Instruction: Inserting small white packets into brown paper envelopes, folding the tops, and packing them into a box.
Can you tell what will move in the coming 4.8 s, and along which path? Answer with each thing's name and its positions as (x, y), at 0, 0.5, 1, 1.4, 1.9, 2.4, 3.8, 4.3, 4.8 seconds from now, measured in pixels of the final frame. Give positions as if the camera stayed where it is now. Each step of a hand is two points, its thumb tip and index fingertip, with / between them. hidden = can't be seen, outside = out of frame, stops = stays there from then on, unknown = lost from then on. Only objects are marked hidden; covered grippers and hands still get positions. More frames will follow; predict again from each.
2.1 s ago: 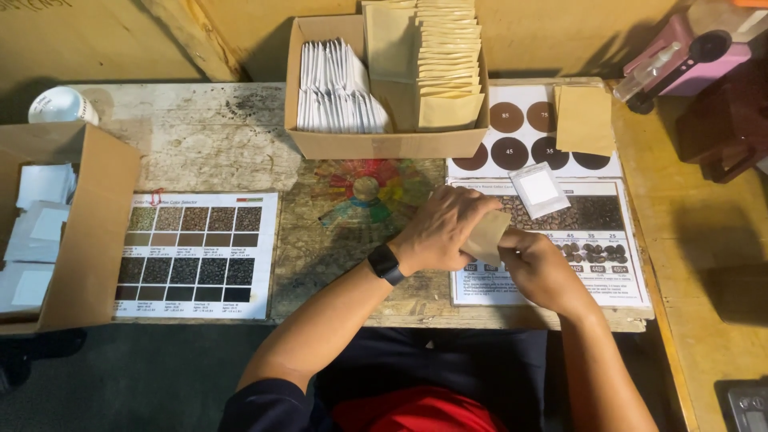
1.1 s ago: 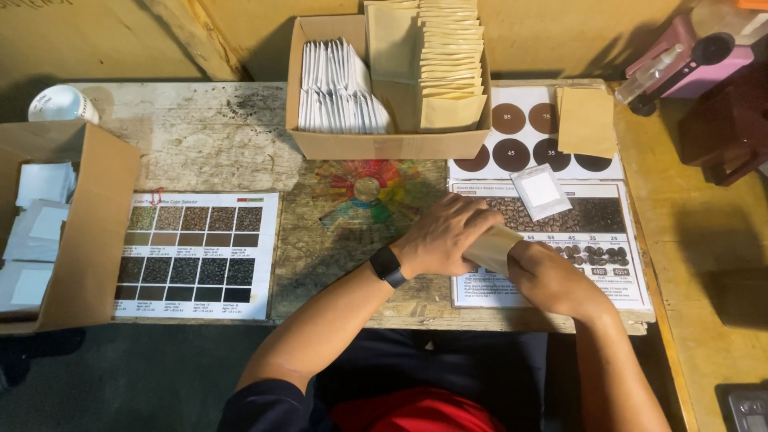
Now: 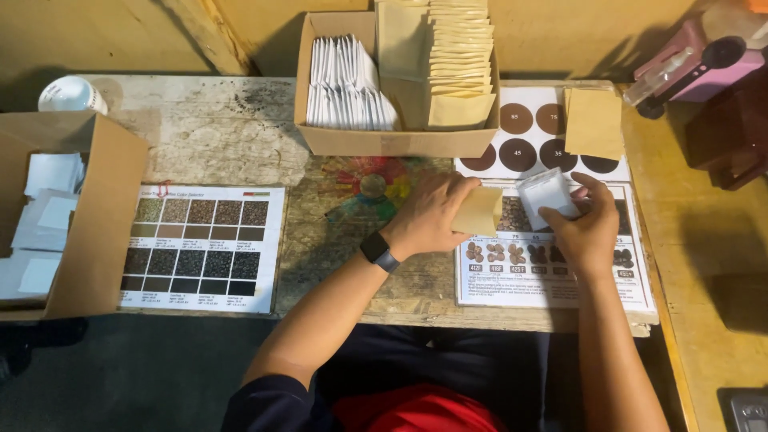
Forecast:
brown paper envelope: (475, 210) (470, 215) (475, 229) (476, 236) (477, 234) (476, 233) (477, 232) stops
small white packet: (547, 198) (553, 231) (525, 246) (523, 241) (526, 236) (529, 231) stops
left hand: (466, 228)/(483, 184) (463, 240)/(480, 188) (465, 259)/(484, 204) (469, 270)/(484, 213) (475, 269)/(482, 214) (472, 263)/(481, 209) (466, 259)/(486, 201) (464, 255)/(485, 195) (459, 251)/(484, 190)
right hand: (542, 214)/(575, 176) (557, 231)/(553, 204) (531, 232)/(529, 217) (530, 230)/(527, 220) (505, 247)/(517, 224) (505, 243)/(519, 226) (513, 239)/(519, 219) (509, 239)/(520, 215) (509, 240)/(522, 212)

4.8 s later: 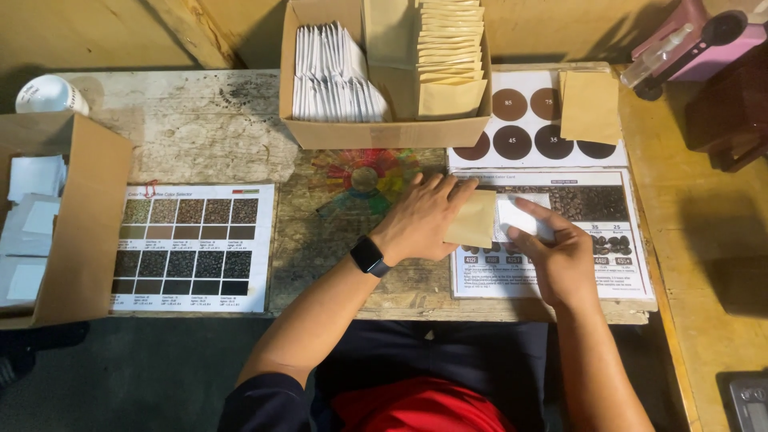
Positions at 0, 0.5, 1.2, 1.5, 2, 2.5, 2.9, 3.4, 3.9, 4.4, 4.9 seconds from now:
brown paper envelope: (468, 218) (470, 220) (472, 224) (475, 226) (478, 230) (484, 231) (487, 237) (490, 231) (497, 190) (474, 191) (477, 203)
small white packet: (522, 217) (527, 217) (517, 223) (516, 226) (512, 225) (512, 234) hidden hidden hidden hidden hidden
left hand: (453, 244)/(476, 180) (456, 249)/(480, 182) (455, 250)/(480, 185) (456, 251)/(481, 187) (458, 254)/(472, 201) (465, 252)/(491, 193) (463, 255)/(496, 199) (466, 254)/(499, 190) (477, 201)/(475, 197) (476, 177)/(473, 176) (481, 180)/(473, 193)
right hand: (502, 231)/(516, 202) (499, 241)/(525, 196) (510, 230)/(512, 200) (498, 233)/(510, 203) (503, 234)/(519, 226) (512, 233)/(506, 230) (499, 251)/(479, 250) (473, 256)/(473, 241) (505, 189)/(540, 160) (482, 188)/(475, 208) (490, 195)/(481, 219)

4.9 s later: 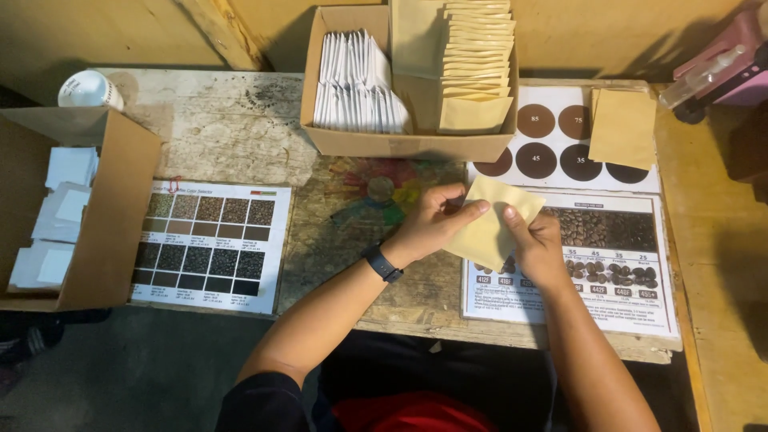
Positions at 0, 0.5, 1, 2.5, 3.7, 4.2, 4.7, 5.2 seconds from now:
brown paper envelope: (492, 222) (500, 187) (515, 187) (488, 222) (508, 212) (511, 190) (518, 197) (513, 206)
left hand: (497, 201)/(488, 213) (491, 202)/(481, 222) (488, 210)/(470, 230) (478, 209)/(469, 229) (490, 218)/(475, 235) (488, 212)/(467, 234) (494, 228)/(474, 241) (496, 239)/(469, 250)
right hand: (508, 213)/(496, 238) (483, 219)/(483, 239) (501, 206)/(487, 225) (506, 216)/(494, 233) (534, 202)/(510, 224) (496, 207)/(494, 234) (520, 201)/(502, 223) (515, 202)/(501, 222)

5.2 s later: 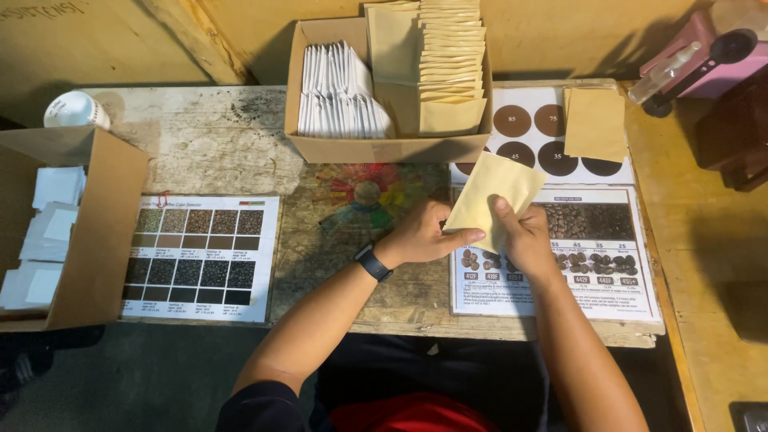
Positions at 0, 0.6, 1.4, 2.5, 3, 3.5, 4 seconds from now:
brown paper envelope: (493, 202) (496, 200) (479, 208) (492, 200) (473, 210) (475, 218) (482, 185)
left hand: (477, 234)/(453, 246) (462, 223)/(440, 234) (464, 210)/(445, 224) (470, 220)/(458, 231) (463, 206)/(452, 222) (465, 215)/(454, 227) (469, 210)/(464, 213)
right hand: (496, 198)/(484, 219) (496, 199)/(484, 218) (478, 212)/(474, 233) (499, 194)/(481, 222) (488, 211)/(475, 236) (496, 203)/(487, 229) (478, 203)/(471, 201)

